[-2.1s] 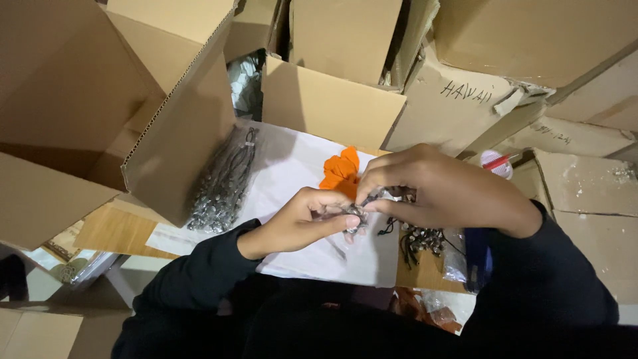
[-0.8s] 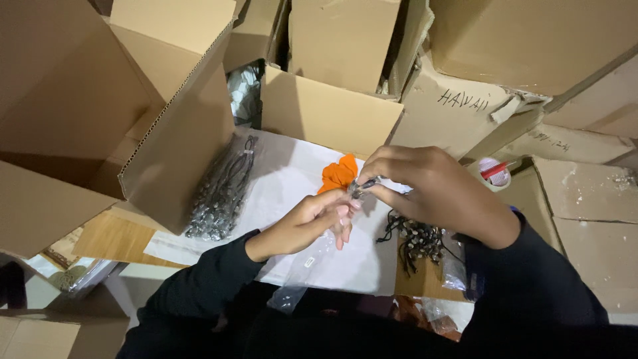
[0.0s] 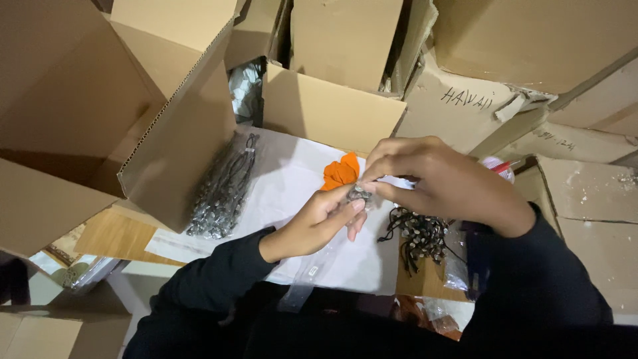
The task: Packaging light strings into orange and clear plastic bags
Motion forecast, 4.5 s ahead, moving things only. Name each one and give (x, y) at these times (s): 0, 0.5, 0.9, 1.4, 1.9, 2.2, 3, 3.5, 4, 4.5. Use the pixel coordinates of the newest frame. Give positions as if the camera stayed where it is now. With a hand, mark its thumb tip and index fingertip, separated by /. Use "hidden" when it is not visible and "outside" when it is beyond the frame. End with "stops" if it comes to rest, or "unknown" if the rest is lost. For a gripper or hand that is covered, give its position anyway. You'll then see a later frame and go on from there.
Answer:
black cord string with silver beads: (359, 195) (358, 204) (366, 195) (362, 207) (362, 197) (365, 201) (367, 193) (356, 190) (362, 193) (358, 179)
long clear plastic bag: (317, 257) (320, 259) (315, 261) (317, 258) (319, 255) (348, 218) (348, 201) (340, 199) (355, 198) (350, 186)
left hand: (360, 205)/(363, 214) (364, 217)/(375, 218) (364, 212)/(371, 218) (354, 204)/(375, 212) (354, 191)/(376, 196) (345, 215)/(359, 184) (351, 203)/(354, 201) (354, 199)/(355, 202) (344, 199)/(339, 170) (337, 194)/(338, 172)
right hand: (368, 193)/(358, 188) (377, 203)/(366, 206) (367, 197)/(361, 188) (369, 207)/(357, 206) (367, 193)/(364, 194) (378, 191)/(373, 195) (362, 205)/(361, 175) (357, 195)/(355, 193) (378, 186)/(377, 195) (378, 165)/(387, 165)

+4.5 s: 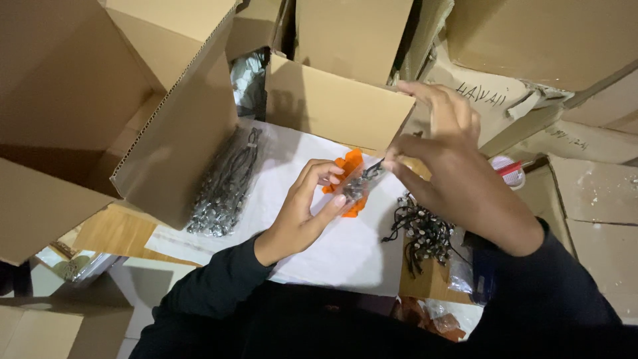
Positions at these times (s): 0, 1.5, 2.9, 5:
black cord string with silver beads: (363, 182) (363, 199) (344, 212) hidden
long clear plastic bag: (354, 188) (365, 198) (344, 212) hidden
left hand: (341, 197)/(341, 173) (360, 196)/(362, 196) (338, 200)/(354, 198) unknown
right hand: (385, 168)/(394, 168) (379, 186)/(396, 144) (372, 201)/(364, 202) (504, 279)/(500, 288)

